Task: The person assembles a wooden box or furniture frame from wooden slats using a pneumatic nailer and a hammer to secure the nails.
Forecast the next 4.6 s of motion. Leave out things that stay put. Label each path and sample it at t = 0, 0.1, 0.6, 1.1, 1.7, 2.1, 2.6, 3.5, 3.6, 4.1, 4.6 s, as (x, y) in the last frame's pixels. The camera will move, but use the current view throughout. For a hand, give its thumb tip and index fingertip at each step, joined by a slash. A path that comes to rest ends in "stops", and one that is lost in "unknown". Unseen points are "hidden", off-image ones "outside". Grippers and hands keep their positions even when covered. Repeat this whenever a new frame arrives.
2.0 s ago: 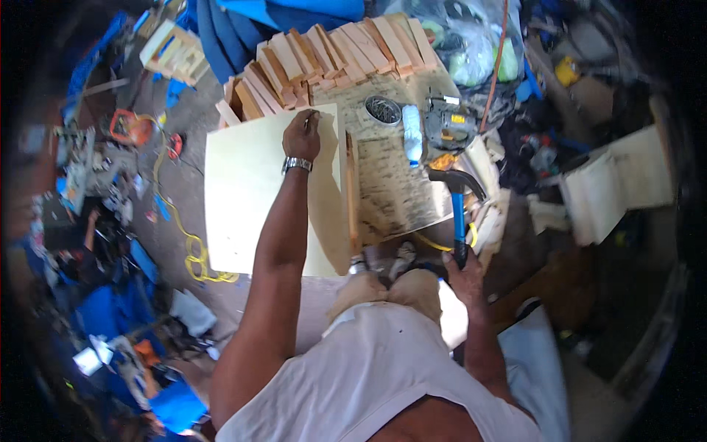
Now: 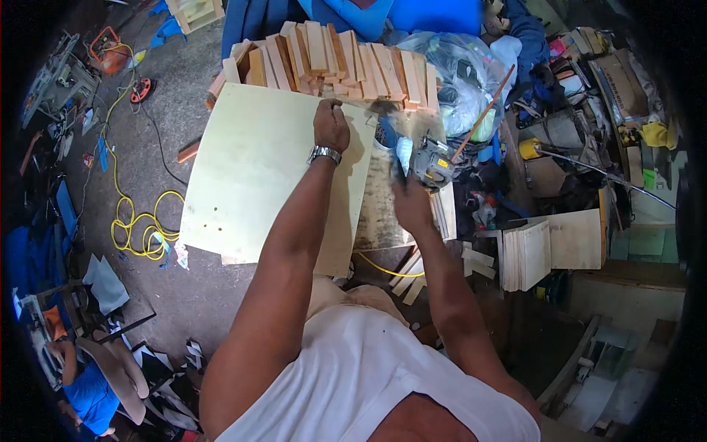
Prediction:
blue-handled claw hammer: (392, 138) (401, 129) (405, 131) (403, 132) (407, 109) (386, 155) (413, 306) (347, 376) (353, 381) (368, 380) (366, 317)
left hand: (335, 109)/(337, 104) (339, 102)/(339, 99) (338, 102)/(336, 102) (338, 101)/(333, 98) (339, 107)/(331, 107) (342, 102)/(333, 106) (324, 136)/(325, 151) (308, 232)/(310, 225) (326, 234)/(326, 227) (346, 251)/(347, 245) (343, 258)/(341, 251)
right hand: (396, 182)/(404, 182) (403, 165)/(413, 165) (405, 174)/(413, 179) (403, 173)/(412, 176) (411, 165)/(418, 168) (386, 193)/(394, 202) (401, 332)/(404, 333) (318, 392)/(312, 397) (319, 398)/(317, 401) (342, 402)/(348, 402) (343, 354)/(352, 354)

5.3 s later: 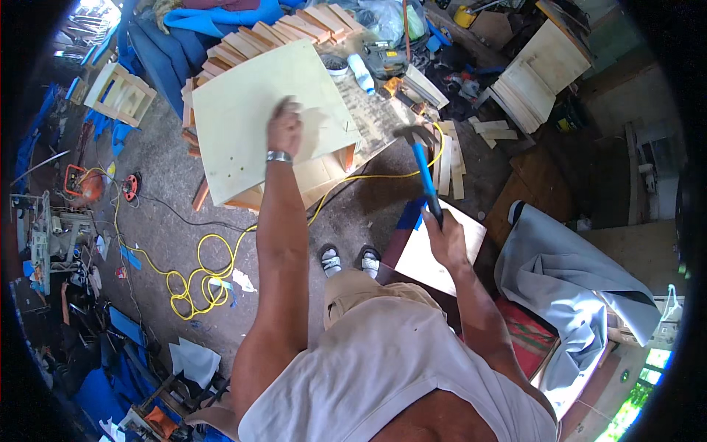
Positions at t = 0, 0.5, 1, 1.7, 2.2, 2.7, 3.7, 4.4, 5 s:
blue-handled claw hammer: (423, 168) (417, 202) (407, 134) (392, 105) (399, 126) (378, 142) (372, 187) (356, 187) (323, 195)
left hand: (289, 107)/(293, 99) (256, 115)/(260, 127) (262, 115)/(264, 124) (259, 127)/(251, 124) (265, 121)/(259, 119) (258, 121)/(251, 116) (251, 123)/(250, 116) (228, 222)/(235, 229) (255, 167)/(256, 165)
right hand: (426, 214)/(435, 223) (419, 238)/(426, 246) (401, 170)/(412, 167) (404, 156)/(419, 157) (403, 163)/(414, 160) (389, 180)/(399, 170) (383, 223)/(385, 234) (349, 218)/(350, 231) (312, 248)/(321, 258)

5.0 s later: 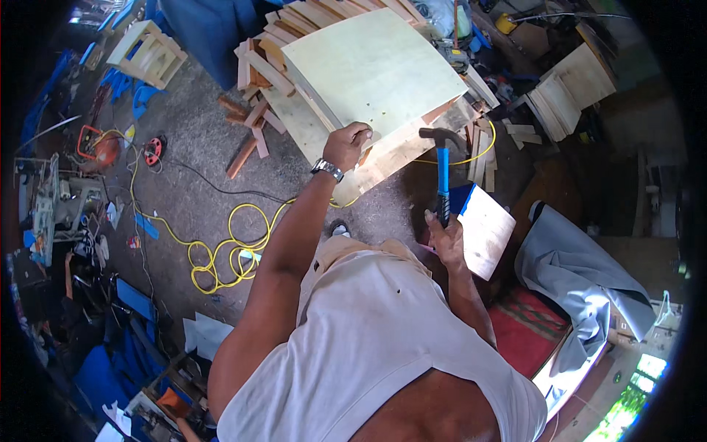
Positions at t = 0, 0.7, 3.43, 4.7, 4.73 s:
blue-handled claw hammer: (443, 169) (411, 150) (403, 171) (404, 144) (404, 142)
left hand: (369, 133)/(367, 132) (366, 138)/(364, 132) (323, 209)/(324, 205) (371, 130)/(369, 126) (370, 130)/(368, 126)
right hand: (429, 215)/(432, 226) (422, 199)/(433, 201) (418, 214)/(426, 209) (422, 185)/(432, 189) (421, 182)/(431, 185)

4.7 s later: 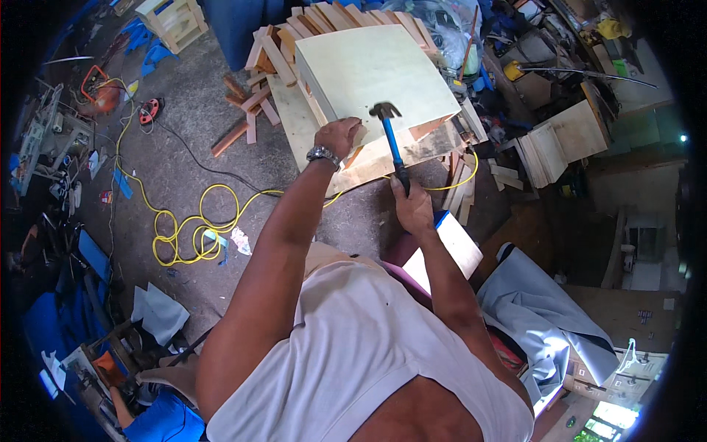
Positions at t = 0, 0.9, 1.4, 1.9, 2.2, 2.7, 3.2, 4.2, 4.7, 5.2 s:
blue-handled claw hammer: (391, 141) (385, 147) (384, 155) (379, 162) (634, 234) (430, 234) (467, 213) (473, 212) (464, 193) (434, 154)
wooden box frame: (373, 88) (373, 88) (373, 88) (373, 88) (373, 88) (373, 88) (378, 92) (423, 72) (420, 85) (374, 97)
left hand: (362, 126)/(361, 123) (302, 184)/(302, 175) (270, 241)/(269, 246) (278, 216)/(280, 218) (280, 207)/(288, 208) (310, 115)/(329, 127) (331, 96)/(333, 100) (428, 101)/(407, 93) (412, 91)/(400, 89) (369, 82)/(349, 83)
right hand: (399, 182)/(407, 189) (395, 188)/(398, 190) (383, 192)/(391, 197) (377, 204)/(391, 198) (510, 146)/(501, 134) (419, 264)/(422, 274) (463, 225)/(463, 238) (467, 226)/(464, 238) (472, 209)/(470, 219) (451, 173)/(450, 171)

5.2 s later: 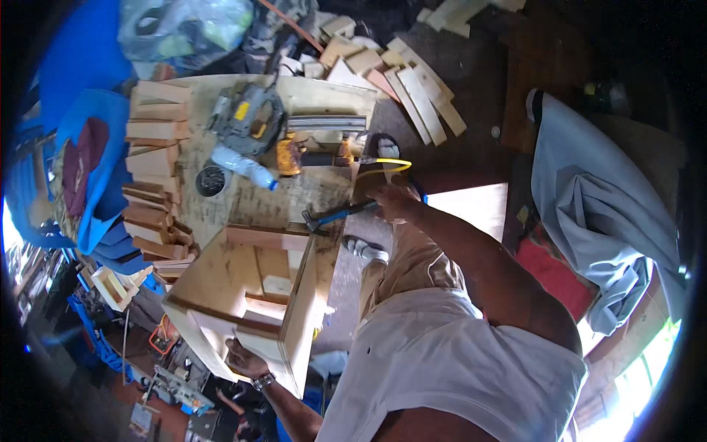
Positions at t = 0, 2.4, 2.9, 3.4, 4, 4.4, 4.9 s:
blue-handled claw hammer: (337, 214) (323, 199) stops
wooden box frame: (245, 304) (235, 329) (240, 335) (247, 334) stops
plywood slat with dark knots: hidden (457, 42) (266, 147) (193, 112) (234, 320) (235, 349) (236, 349)
plain plywood slat: hidden (483, 50) (277, 169) (267, 373) stops
left hand: (236, 339)/(233, 337) (242, 356)/(243, 352) (248, 348)/(250, 346) (246, 358)/(247, 353) (264, 394)/(264, 384) (262, 383)/(261, 379) (263, 383)/(265, 378)
right hand: (374, 220)/(372, 204) (518, 67)/(527, 60) (331, 119)/(328, 105) (251, 27)/(235, 30) (200, 287)/(204, 263) (213, 294)/(214, 278) (222, 300)/(216, 283)

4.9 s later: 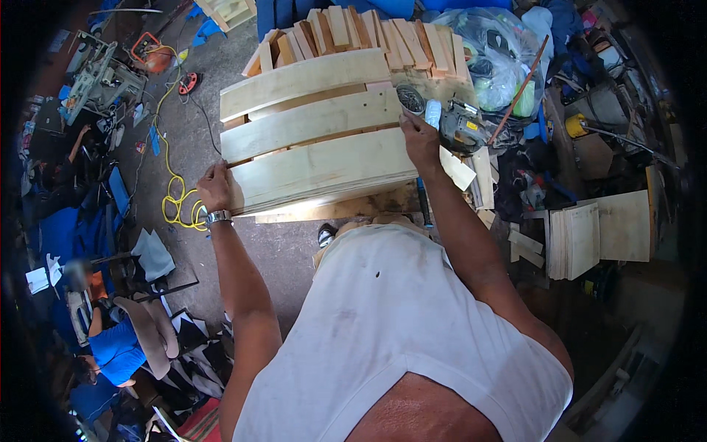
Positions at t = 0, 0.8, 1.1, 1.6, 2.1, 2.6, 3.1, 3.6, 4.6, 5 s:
blue-handled claw hammer: (422, 199) (422, 199) (422, 199) (422, 199) (422, 199) (422, 199) (422, 181) (426, 179) (454, 206) (416, 199)
left hand: (221, 162)/(221, 165) (222, 162)/(225, 163) (224, 162)/(226, 163) (220, 164)/(222, 168) (220, 164)/(220, 168) (228, 269)/(230, 268) (342, 300)/(345, 293) (345, 239)/(356, 233) (307, 109)/(318, 111) (309, 78)/(317, 87)
right hand: (401, 118)/(403, 113) (405, 117)/(409, 114) (409, 117)/(412, 117) (405, 121)/(405, 123) (403, 119)/(404, 120) (442, 196)/(445, 200) (424, 210)/(430, 205) (430, 202)/(432, 211) (433, 238)/(441, 237) (419, 221)/(433, 218)

